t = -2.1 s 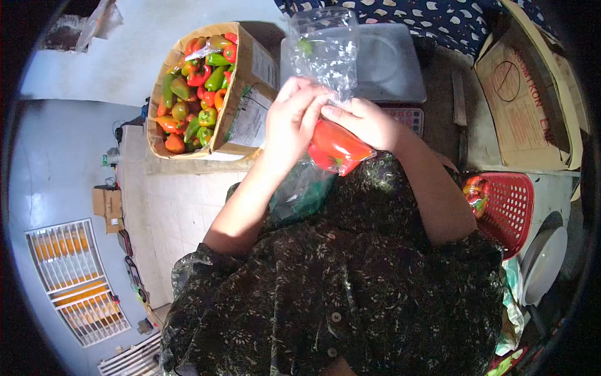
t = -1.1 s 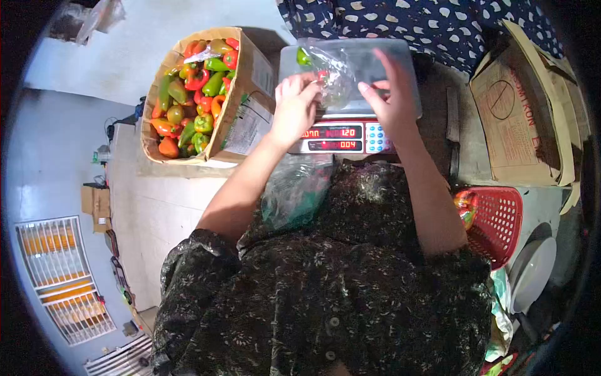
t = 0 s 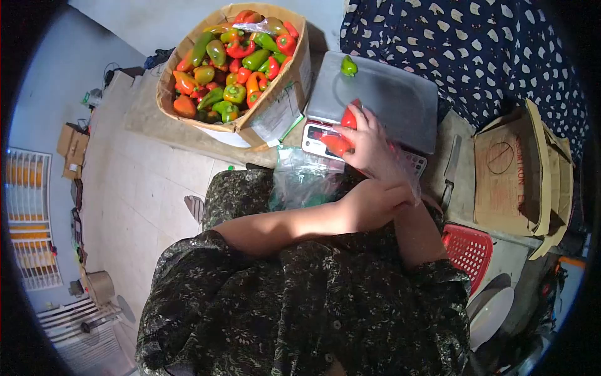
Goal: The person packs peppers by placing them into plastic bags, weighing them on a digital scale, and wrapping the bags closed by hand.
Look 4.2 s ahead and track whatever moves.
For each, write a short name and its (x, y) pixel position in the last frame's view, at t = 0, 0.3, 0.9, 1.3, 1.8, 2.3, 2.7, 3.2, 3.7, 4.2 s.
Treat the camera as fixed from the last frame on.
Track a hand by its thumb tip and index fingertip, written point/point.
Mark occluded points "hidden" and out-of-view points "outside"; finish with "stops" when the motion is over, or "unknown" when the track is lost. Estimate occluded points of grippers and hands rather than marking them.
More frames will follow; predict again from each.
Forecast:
clear plastic bag of peppers: (355, 136) (356, 136) (379, 119) (381, 116) (378, 117) (382, 114) (384, 112) (394, 119) (391, 112) (389, 114)
left hand: (403, 209)/(410, 200) (403, 216)/(408, 207) (350, 134)/(338, 116) (367, 109)/(349, 96) (352, 109)/(353, 112) (348, 115)/(346, 114) (354, 128)/(363, 96) (358, 125)/(378, 93) (362, 112)/(360, 107) (389, 171)/(394, 144)
right hand: (346, 147)/(339, 127) (345, 151)/(344, 129) (384, 118)/(378, 112) (389, 119)/(389, 116) (372, 134)/(381, 118) (373, 124)/(383, 112) (382, 133)/(387, 113) (422, 166)/(423, 169) (391, 135)/(393, 115) (377, 138)/(375, 127)

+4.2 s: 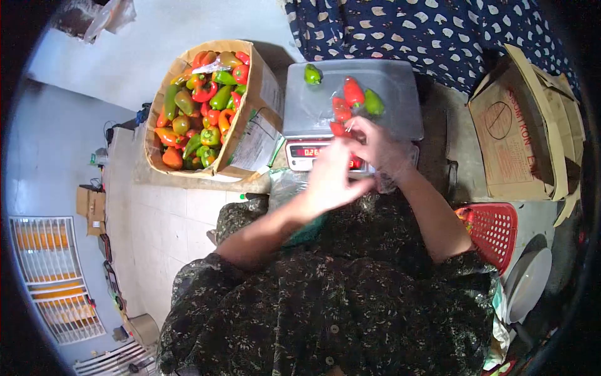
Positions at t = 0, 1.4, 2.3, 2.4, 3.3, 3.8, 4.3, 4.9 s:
clear plastic bag of peppers: (357, 113) (358, 102) (356, 103) (354, 105) (349, 102) (345, 102) (352, 99) (329, 177)
left hand: (366, 175)/(361, 147) (336, 114)/(327, 100) (389, 153)/(395, 142) (401, 185)/(408, 175) (385, 158)/(388, 154) (360, 145)/(361, 129) (343, 100)/(344, 93) (346, 114)/(353, 119)
right hand: (350, 142)/(347, 130) (375, 116)/(377, 101) (343, 115)/(354, 99) (342, 117)/(351, 96) (349, 111)/(345, 86) (359, 105)/(362, 88) (368, 103)/(367, 80) (340, 163)/(326, 154)

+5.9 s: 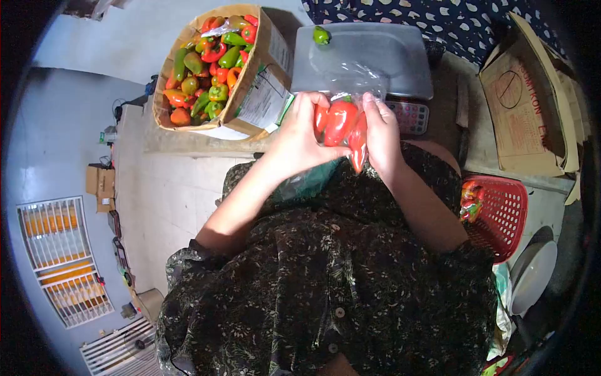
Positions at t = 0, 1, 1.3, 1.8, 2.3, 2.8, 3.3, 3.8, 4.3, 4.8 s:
clear plastic bag of peppers: (343, 119) (339, 144) (343, 171) (348, 167) (339, 173) (332, 171) (331, 143) (318, 178) (338, 190) (351, 144)
left hand: (346, 149)/(323, 105) (336, 112)/(348, 113) (347, 132)/(354, 122) (343, 155)/(356, 133) (361, 158)/(363, 157) (362, 128)/(362, 109) (320, 113)/(317, 100) (304, 166)/(306, 137) (342, 180)/(354, 167) (355, 154)/(354, 150)
right hand: (368, 93)/(352, 101) (345, 129)/(324, 109) (324, 181)/(308, 173) (331, 144)/(324, 135) (335, 135)/(325, 99) (309, 168)/(299, 148) (336, 133)/(327, 119) (316, 171)/(312, 159) (319, 152)/(305, 128) (319, 187)/(321, 177)

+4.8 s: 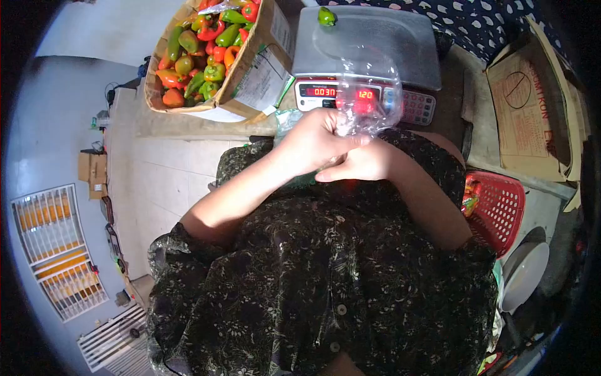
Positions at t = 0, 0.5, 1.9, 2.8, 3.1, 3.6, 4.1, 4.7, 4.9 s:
clear plastic bag of peppers: (359, 132) (352, 156) (346, 184) (329, 127) (340, 101) (329, 174) (364, 125) (342, 140) (332, 155)
left hand: (363, 142)/(363, 138) (360, 168)/(360, 114) (346, 172)/(354, 144) (312, 119)/(324, 115) (325, 135)/(326, 101) (293, 125)/(332, 161) (324, 173)/(336, 164) (295, 150)/(297, 119) (307, 148)/(314, 125)
right hand: (323, 176)/(324, 165) (331, 154)/(319, 135) (337, 183)/(332, 170) (340, 115)/(340, 105) (363, 97)/(358, 93) (337, 166)/(333, 157) (366, 98)/(354, 102) (348, 121)/(340, 113) (350, 138)/(339, 128)

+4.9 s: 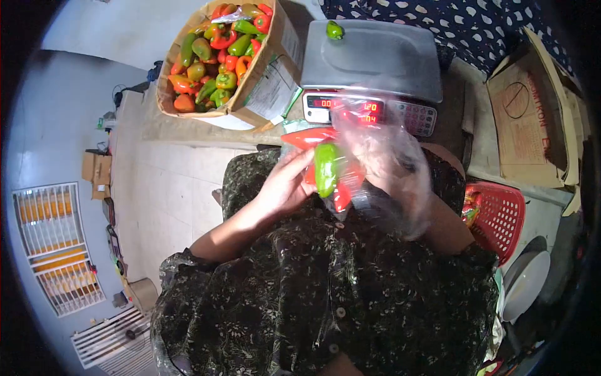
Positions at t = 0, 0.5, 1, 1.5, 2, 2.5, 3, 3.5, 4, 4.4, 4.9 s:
clear plastic bag of peppers: (338, 164) (359, 166) (330, 197) (387, 75) (387, 51) (389, 51) (390, 52) (390, 52) (395, 53) (385, 64) (383, 132)
green and orange pepper: (334, 30) (334, 30) (334, 30) (334, 30) (334, 30) (334, 30) (334, 30) (334, 30) (339, 36) (293, 27) (400, 97)
left hand: (316, 155)/(323, 135) (344, 163)/(336, 125) (268, 102)/(270, 116) (162, 75)/(175, 80) (232, 68)/(229, 72) (234, 71)/(230, 75) (235, 71)/(230, 75) (326, 40)/(318, 30) (347, 43)/(340, 34) (279, 40)/(322, 5) (410, 120)/(409, 100)
right hand: (356, 147)/(346, 138) (335, 156)/(329, 161) (308, 182)/(314, 197) (397, 70)/(391, 74) (399, 50)/(408, 59) (446, 47)/(439, 55) (474, 53)/(460, 55) (464, 129)/(467, 102) (457, 93)/(455, 86) (377, 28)/(401, 55) (429, 25)/(416, 63)

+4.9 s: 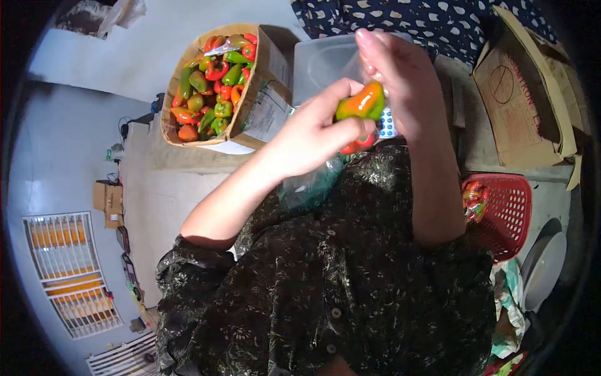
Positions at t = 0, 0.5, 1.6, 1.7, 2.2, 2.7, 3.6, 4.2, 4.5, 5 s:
clear plastic bag of peppers: (362, 139) (391, 142) (321, 145) (333, 164) (329, 151) (327, 164) (307, 155) (329, 146) (321, 187) (324, 180)
left hand: (369, 123)/(371, 105) (354, 126)/(354, 115) (308, 174)/(314, 151) (307, 177)/(315, 156) (316, 167)/(316, 148) (321, 169)/(321, 154) (308, 198)/(267, 136) (307, 109)/(314, 104) (325, 127)/(327, 126) (329, 127)/(335, 125)
right hand: (365, 34)/(366, 71) (302, 91)/(321, 105) (246, 207)/(267, 204) (246, 219)/(265, 214) (246, 236)/(262, 228) (244, 234)/(262, 227) (300, 85)/(312, 121) (353, 161)/(316, 100) (316, 147)/(297, 148) (302, 164)/(301, 143)

